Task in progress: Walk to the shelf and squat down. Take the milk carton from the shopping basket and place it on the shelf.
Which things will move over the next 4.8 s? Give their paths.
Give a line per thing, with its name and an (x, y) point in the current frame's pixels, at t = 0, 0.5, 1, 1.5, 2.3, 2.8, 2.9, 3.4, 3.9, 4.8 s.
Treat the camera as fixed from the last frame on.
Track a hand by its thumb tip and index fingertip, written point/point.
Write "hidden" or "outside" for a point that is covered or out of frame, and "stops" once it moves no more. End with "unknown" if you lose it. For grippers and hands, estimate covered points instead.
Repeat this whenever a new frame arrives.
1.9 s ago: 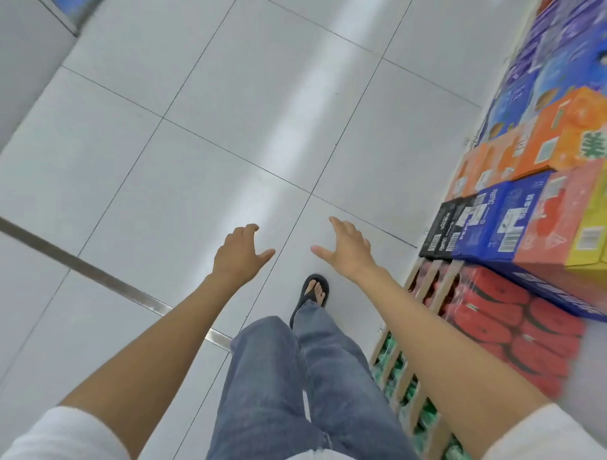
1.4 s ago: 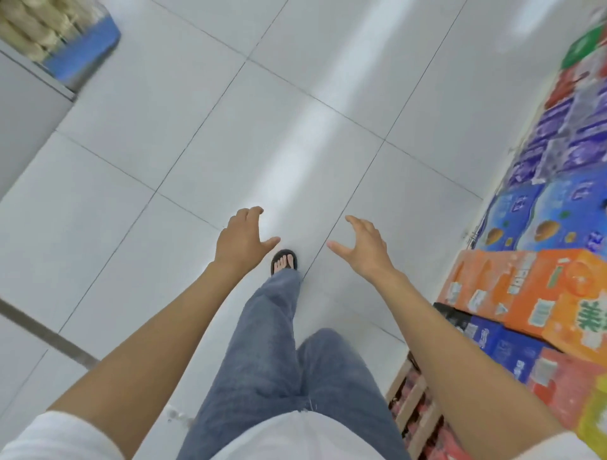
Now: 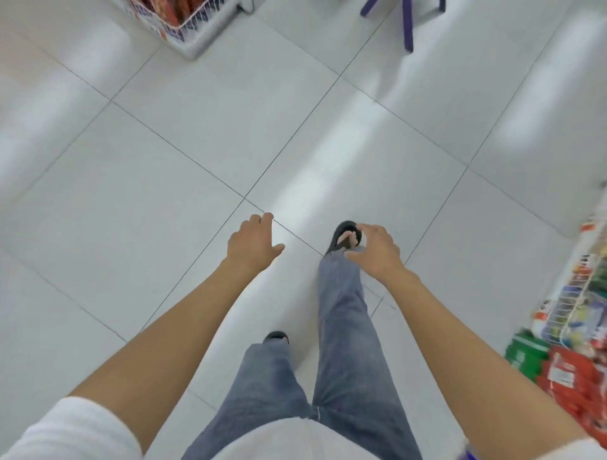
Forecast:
left hand: (281, 245)/(268, 219) (327, 12)/outside outside outside outside outside outside outside outside outside
right hand: (347, 253)/(358, 228) (388, 18)/(394, 4) outside outside outside outside outside outside outside outside

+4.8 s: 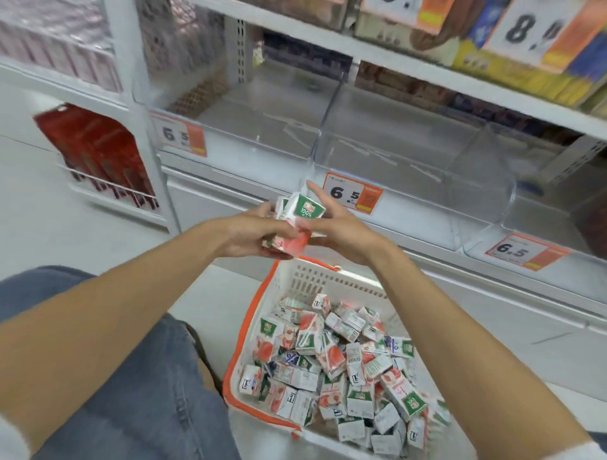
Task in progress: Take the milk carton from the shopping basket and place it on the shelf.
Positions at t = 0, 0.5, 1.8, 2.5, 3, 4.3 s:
small white, green and pink carton: (282, 211) (240, 72) (178, 105) stops
small white, green and pink carton: (299, 223) (213, 85) (165, 111) (170, 110) stops
small white, green and pink carton: hidden hidden hidden hidden (315, 325) (303, 277)
small white, green and pink carton: hidden hidden hidden (359, 360) (359, 361) (325, 275)
left hand: (300, 241)/(298, 216) (196, 133)/(128, 82) (194, 135)/(134, 86) (308, 283)/(296, 263) (321, 330)/(314, 316) (335, 299)/(322, 278)
right hand: (297, 228)/(304, 187) (211, 95)/(227, 68) (164, 116)/(175, 106) (342, 279)/(335, 268) (351, 380)/(359, 339) (330, 288)/(326, 273)

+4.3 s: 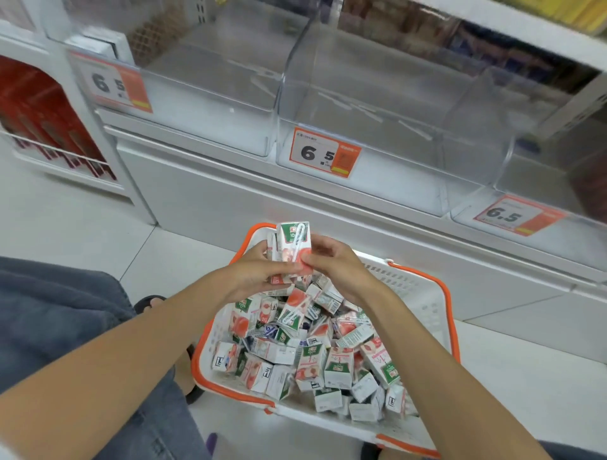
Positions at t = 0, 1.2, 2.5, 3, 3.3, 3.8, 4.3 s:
small white, green and pink carton: (274, 249) (135, 23) (122, 16) (144, 38) (144, 38) (144, 38) hidden
small white, green and pink carton: (295, 247) (112, 26) (126, 40) (126, 40) (126, 40) (126, 40) hidden
small white, green and pink carton: hidden hidden hidden (291, 311) (295, 312) (275, 262) (210, 254)
left hand: (307, 273)/(296, 249) (145, 90)/(75, 14) (146, 88)/(69, 11) (262, 238)/(245, 211) (275, 284)/(262, 261) (273, 264)/(262, 263) (223, 257)/(215, 243)
right hand: (302, 260)/(300, 244) (115, 27)/(127, 18) (113, 43)/(121, 8) (292, 244)/(289, 230) (294, 303)/(303, 285) (277, 267)/(283, 253) (247, 315)/(251, 301)

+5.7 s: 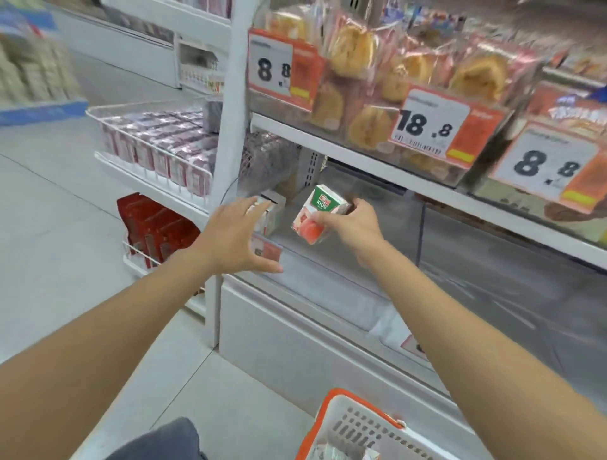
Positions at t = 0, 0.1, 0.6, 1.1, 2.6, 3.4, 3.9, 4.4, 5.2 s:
small white, green and pink carton: (338, 203) (326, 194) (293, 188) (287, 187) stops
small white, green and pink carton: (317, 214) (310, 206) (289, 206) (282, 195) stops
small white, green and pink carton: hidden hidden hidden hidden outside outside outside (370, 394) (279, 222)
small white, green and pink carton: hidden hidden hidden hidden hidden outside outside (385, 423) (268, 230)
left hand: (286, 270)/(270, 200) (272, 265)/(261, 199) (267, 261)/(256, 208) (267, 263)/(257, 208) outside outside outside/(382, 442) (403, 424)/(388, 385) (263, 263)/(243, 214)
right hand: (312, 217)/(333, 200) (303, 203)/(329, 188) (280, 196)/(282, 185) (271, 196)/(282, 190) outside outside outside (387, 445)/(388, 357) (271, 238)/(279, 222)

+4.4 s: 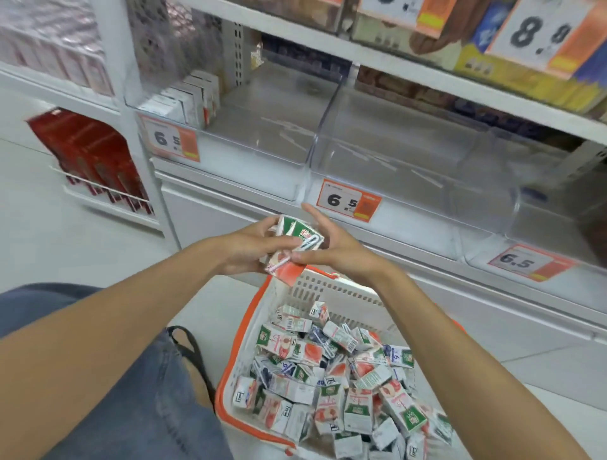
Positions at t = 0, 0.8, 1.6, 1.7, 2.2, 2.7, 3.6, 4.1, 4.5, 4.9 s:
small white, green and pink carton: (281, 232) (197, 112) stops
small white, green and pink carton: (293, 249) (187, 120) stops
small white, green and pink carton: hidden hidden hidden hidden hidden (360, 336) (321, 296) (269, 201) (256, 81) (216, 106)
small white, green and pink carton: hidden hidden hidden hidden hidden hidden (352, 309) (283, 212) (239, 103) (212, 116)
left hand: (303, 245)/(302, 231) (189, 154)/(157, 105) (232, 171)/(231, 133) (273, 216)/(272, 186) (301, 319)/(303, 302) (372, 343)/(362, 335) (331, 286)/(316, 283) (282, 252)/(284, 205) (220, 153)/(189, 90) (206, 155)/(182, 107)
right hand: (292, 261)/(299, 209) (190, 127)/(200, 115) (267, 157)/(262, 150) (297, 211)/(291, 207) (336, 352)/(337, 325) (379, 332)/(371, 323) (357, 301)/(356, 289) (274, 229)/(278, 186) (228, 112)/(250, 83) (201, 105)/(199, 108)

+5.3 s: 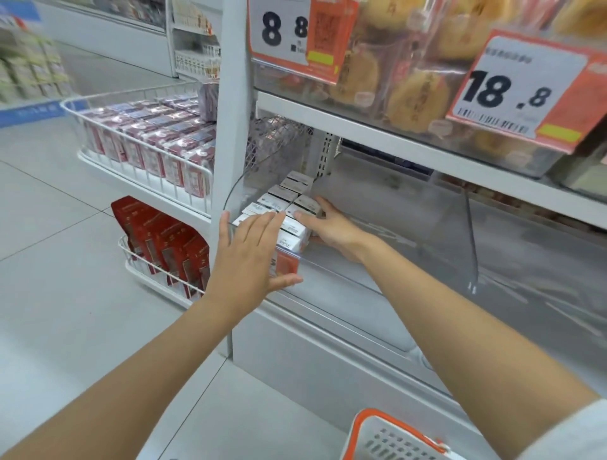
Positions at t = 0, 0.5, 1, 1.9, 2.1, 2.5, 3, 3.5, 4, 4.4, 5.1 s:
small white, green and pink carton: hidden outside outside outside outside outside outside (369, 267) (354, 173) (323, 181) (323, 185)
small white, green and pink carton: hidden outside outside outside outside outside outside (397, 304) (340, 188) (315, 190) (315, 193)
left hand: (303, 277)/(277, 214) (380, 365)/(352, 327) outside outside outside (371, 453)/(358, 424) (416, 431)/(375, 390) (370, 237)/(358, 219) (307, 229)/(301, 203) (308, 226)/(303, 202) (307, 231)/(302, 206)
right hand: (293, 215)/(305, 197) (396, 329)/(383, 312) outside outside outside outside (402, 447)/(385, 400) (343, 285)/(362, 241) (324, 193)/(356, 174) (324, 175)/(310, 185) (316, 193)/(322, 181)

